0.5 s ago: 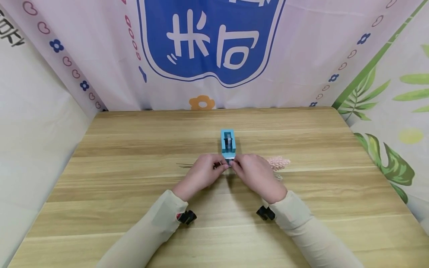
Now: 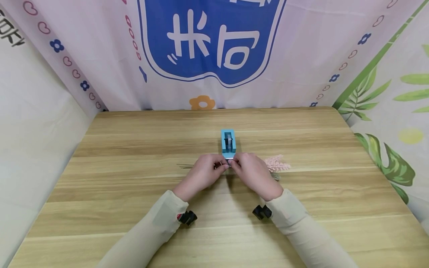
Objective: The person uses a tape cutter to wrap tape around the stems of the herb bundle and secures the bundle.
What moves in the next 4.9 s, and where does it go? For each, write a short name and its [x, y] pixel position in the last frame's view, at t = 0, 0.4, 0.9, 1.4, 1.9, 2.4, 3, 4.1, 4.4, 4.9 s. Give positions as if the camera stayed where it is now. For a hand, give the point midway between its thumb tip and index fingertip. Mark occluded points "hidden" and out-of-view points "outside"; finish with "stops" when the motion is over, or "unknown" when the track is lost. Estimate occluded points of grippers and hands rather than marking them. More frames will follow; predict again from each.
left hand: [222, 168] [221, 166] [218, 156] [219, 152] [220, 153] [220, 153] [217, 158] [223, 168] stops

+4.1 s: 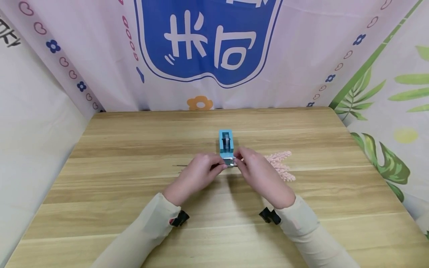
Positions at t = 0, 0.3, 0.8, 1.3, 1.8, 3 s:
right hand: [228, 160] [227, 161] [223, 165] [224, 166] [224, 166] [224, 171]

